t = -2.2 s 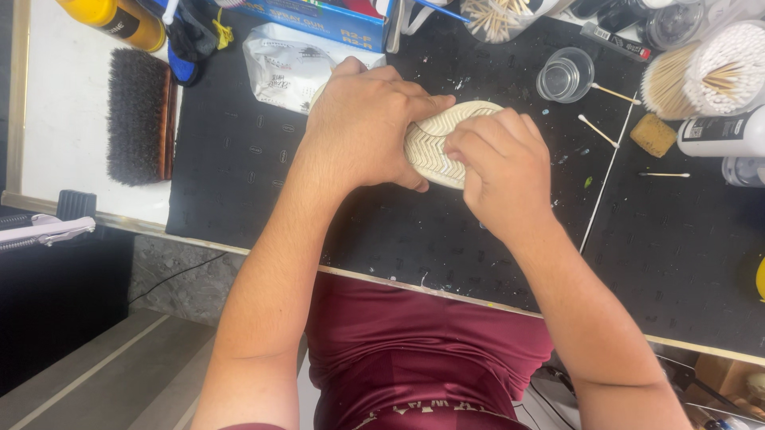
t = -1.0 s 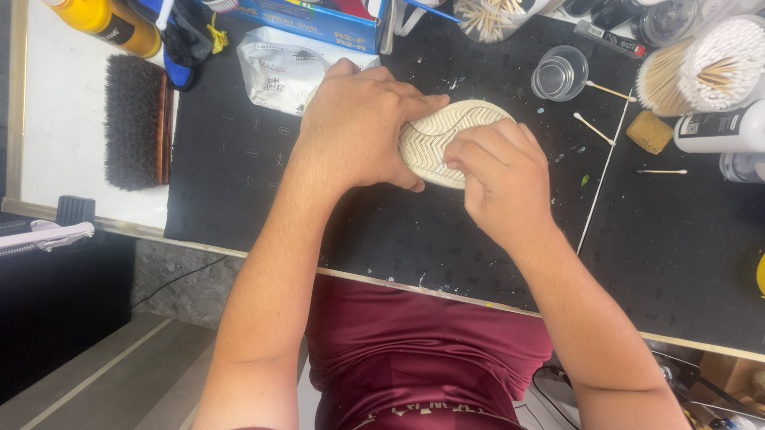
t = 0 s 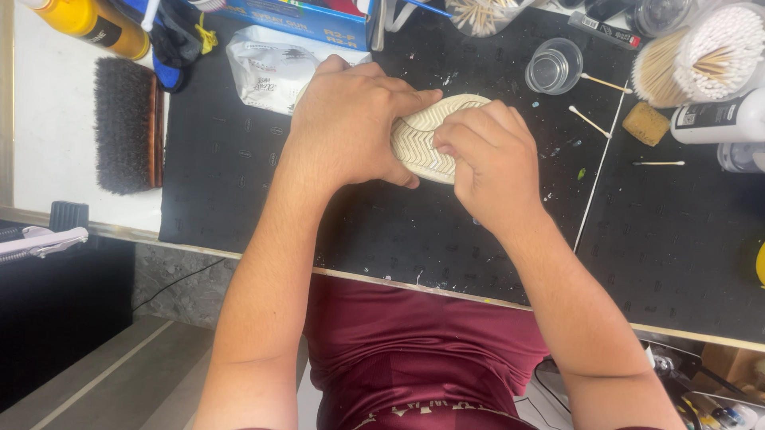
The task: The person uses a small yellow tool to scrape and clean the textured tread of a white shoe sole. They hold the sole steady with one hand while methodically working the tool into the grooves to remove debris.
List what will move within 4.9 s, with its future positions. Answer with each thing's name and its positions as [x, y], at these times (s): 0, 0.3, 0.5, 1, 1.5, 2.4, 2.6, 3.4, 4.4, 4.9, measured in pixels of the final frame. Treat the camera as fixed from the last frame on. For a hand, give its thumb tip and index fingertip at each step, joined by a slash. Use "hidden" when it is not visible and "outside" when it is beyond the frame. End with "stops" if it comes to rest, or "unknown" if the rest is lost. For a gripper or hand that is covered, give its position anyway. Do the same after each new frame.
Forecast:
white shoe with zigzag tread sole: [406, 131] [406, 132] [405, 134] [405, 133] [405, 133] [406, 136] [405, 135] [406, 137] [406, 136] [412, 147]

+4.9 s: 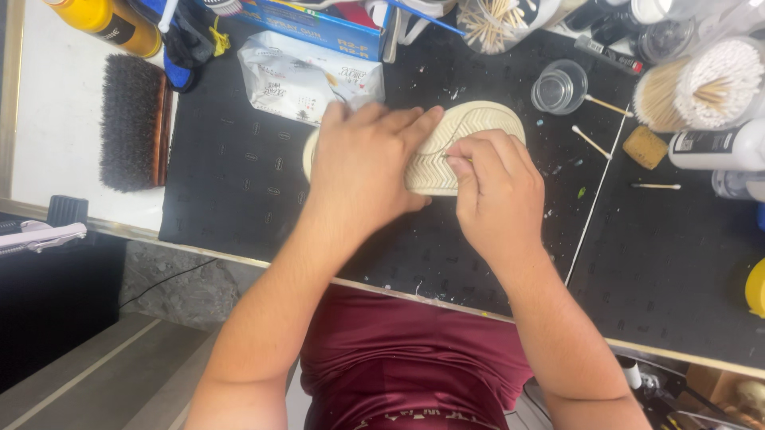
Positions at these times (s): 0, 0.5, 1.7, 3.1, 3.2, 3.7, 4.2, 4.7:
small yellow scraping tool: [452, 156] [532, 164] [475, 176] [466, 177] hidden hidden hidden [443, 165]
left hand: [418, 204]/[435, 108] [438, 157]/[409, 112] [414, 194]/[425, 99] [414, 193]/[413, 98] [413, 191]/[407, 97] [419, 182]/[406, 88] stops
right hand: [455, 158]/[456, 153] [518, 159]/[520, 150] [467, 183]/[474, 173] [463, 179]/[466, 172] [458, 173]/[459, 163] [455, 156]/[450, 152] [453, 157]/[450, 155] [449, 164]/[451, 161]

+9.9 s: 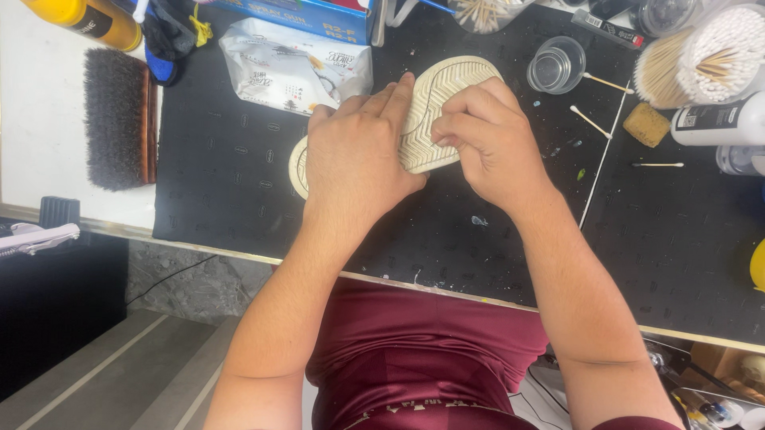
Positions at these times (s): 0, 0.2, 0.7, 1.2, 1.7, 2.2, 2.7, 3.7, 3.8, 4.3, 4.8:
white shoe with zigzag tread sole: [404, 131] [404, 135] [407, 142] [397, 159] [403, 158] [407, 150] [406, 155] [401, 151] stops
small yellow scraping tool: hidden hidden hidden [524, 151] [522, 150] [523, 160] [485, 168] [461, 148] [457, 143] stops
left hand: [416, 173]/[406, 75] [417, 168]/[403, 71] [412, 190]/[420, 86] [435, 177]/[427, 108] [458, 208]/[441, 102] [448, 212]/[454, 94] [445, 202]/[446, 93] [451, 184]/[420, 81] stops
right hand: [449, 139]/[440, 138] [450, 149]/[441, 146] [475, 163]/[474, 160] [516, 156]/[526, 146] [520, 160]/[525, 150] [515, 161]/[523, 150] [477, 172]/[483, 163] [463, 150]/[466, 144] stops

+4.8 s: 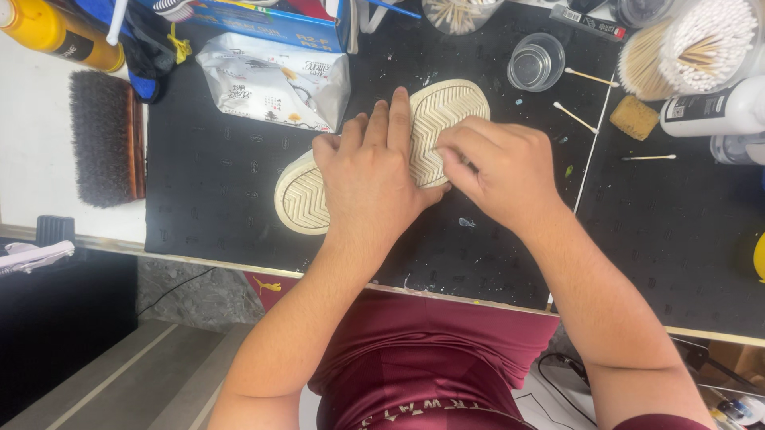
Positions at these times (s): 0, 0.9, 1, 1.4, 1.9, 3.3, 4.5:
small yellow scraping tool: [435, 149] hidden hidden hidden hidden [491, 145] hidden
left hand: [438, 191]/[398, 88] [438, 191]/[395, 89] [437, 188]/[395, 89] [435, 190]/[397, 89] [439, 190]/[396, 89] [433, 219]/[445, 98] [439, 214]/[440, 91]
right hand: [443, 153]/[446, 147] [444, 145]/[444, 140] [443, 155]/[444, 148] [441, 152]/[444, 148] [443, 150]/[447, 148] [489, 144]/[496, 137] [490, 143]/[481, 140]

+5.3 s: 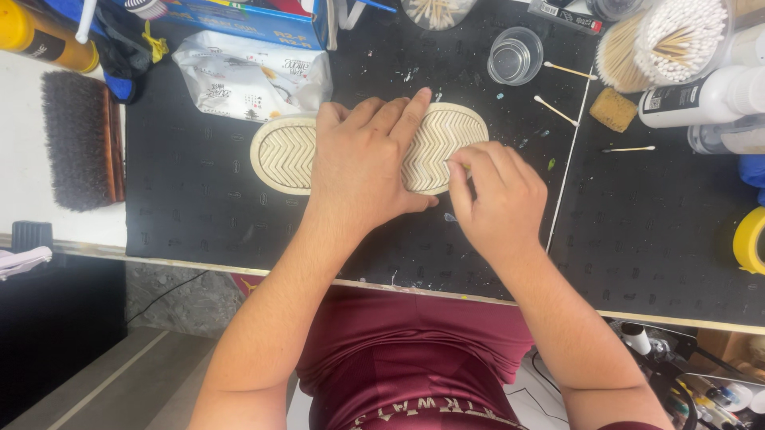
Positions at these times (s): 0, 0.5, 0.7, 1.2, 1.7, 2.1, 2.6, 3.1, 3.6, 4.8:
white shoe with zigzag tread sole: [371, 150] [368, 146] [367, 145] [369, 143] [375, 172] [377, 172] [373, 171] [360, 163] [351, 150] [355, 148]
small yellow scraping tool: [451, 161] hidden hidden hidden [517, 140] [507, 130] [466, 136] [417, 143] [439, 115] [429, 141]
left hand: [426, 203]/[421, 88] [429, 205]/[417, 85] [430, 205]/[419, 83] [429, 206]/[418, 83] [431, 178]/[409, 121] [400, 211]/[393, 118] [399, 133]/[378, 121] [392, 114]/[394, 104] [391, 95]/[379, 103] [391, 93]/[377, 99]
right hand: [453, 164]/[457, 162] [467, 163]/[458, 163] [466, 159]/[457, 158] [466, 163]/[459, 163] [517, 128]/[524, 125] [511, 135]/[515, 129] [457, 167]/[458, 161] [427, 146]/[420, 139] [413, 126]/[419, 113] [407, 139]/[411, 130]

